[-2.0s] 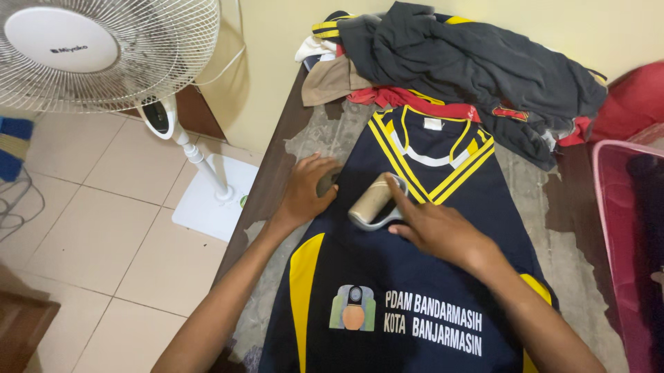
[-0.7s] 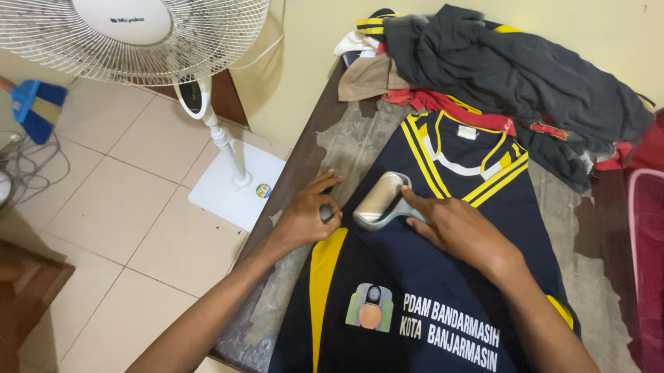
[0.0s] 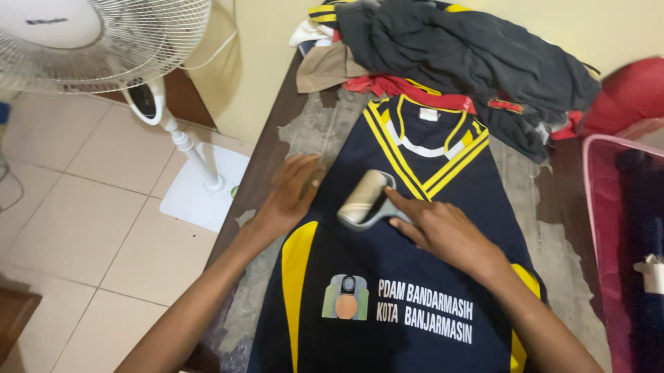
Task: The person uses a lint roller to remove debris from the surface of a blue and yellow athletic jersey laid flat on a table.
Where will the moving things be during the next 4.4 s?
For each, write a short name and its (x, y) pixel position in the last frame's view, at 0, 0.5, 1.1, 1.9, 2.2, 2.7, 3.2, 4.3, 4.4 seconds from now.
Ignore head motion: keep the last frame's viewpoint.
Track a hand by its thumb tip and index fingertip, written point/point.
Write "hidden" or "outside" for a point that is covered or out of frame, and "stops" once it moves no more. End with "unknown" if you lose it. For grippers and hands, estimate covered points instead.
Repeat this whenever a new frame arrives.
lint roller with grey handle: (367, 201) (411, 234) (388, 190) (393, 183) (415, 213) (410, 205) (398, 192) (378, 170) (374, 164)
left hand: (319, 183)/(323, 168) (353, 178)/(362, 166) (351, 179)/(360, 165) (352, 176)/(359, 167) (352, 177)/(359, 169) (352, 178)/(360, 168) (350, 176)/(354, 167) (340, 167)/(337, 164) (340, 167)/(337, 164)
right hand: (395, 224)/(391, 187) (437, 265)/(436, 225) (411, 217)/(413, 182) (420, 206)/(418, 176) (441, 244)/(438, 205) (434, 233)/(430, 197) (417, 217)/(417, 186) (401, 192)/(400, 162) (395, 186)/(394, 157)

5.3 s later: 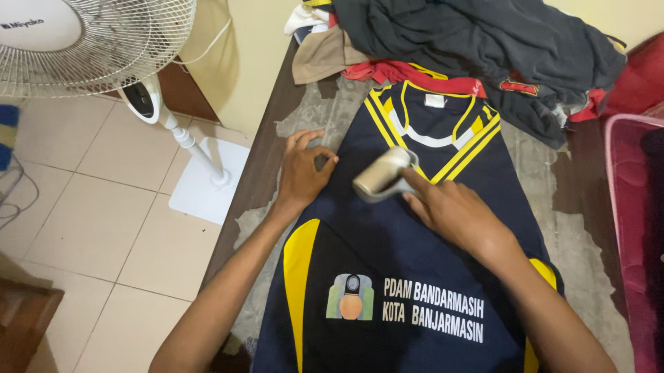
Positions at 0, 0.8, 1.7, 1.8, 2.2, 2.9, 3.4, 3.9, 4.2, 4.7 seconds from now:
lint roller with grey handle: (386, 175) (383, 189) (371, 180) (383, 191) (360, 175) (385, 201) (365, 211) (379, 222) (370, 217) (380, 225)
right hand: (405, 198)/(406, 168) (411, 209)/(398, 175) (395, 202)/(383, 172) (405, 207)/(391, 177) (383, 196)/(372, 166) (404, 227)/(398, 193) (394, 234)/(374, 199) (407, 247)/(391, 210) (400, 246)/(386, 210) (410, 259)/(398, 215)

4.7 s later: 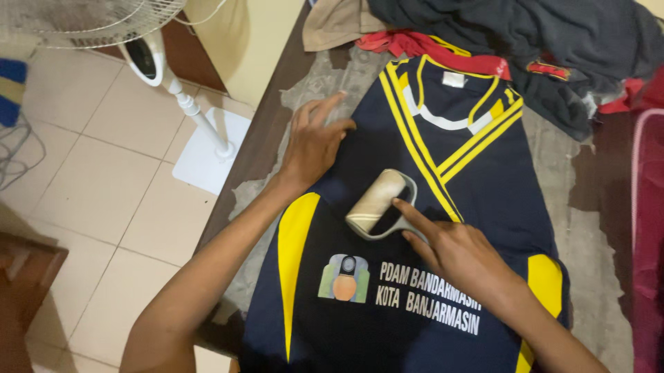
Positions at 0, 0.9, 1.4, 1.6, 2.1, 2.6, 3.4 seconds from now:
lint roller with grey handle: (381, 205) (432, 200) (446, 206) (416, 150) (414, 134) (390, 106) (367, 75)
left hand: (344, 138)/(351, 131) (354, 155)/(357, 139) stops
right hand: (409, 241)/(400, 196) (452, 235)/(449, 193) (465, 244)/(461, 196) (435, 177)/(431, 144) (434, 156)/(429, 130) (402, 127)/(403, 104) (382, 96)/(382, 73)

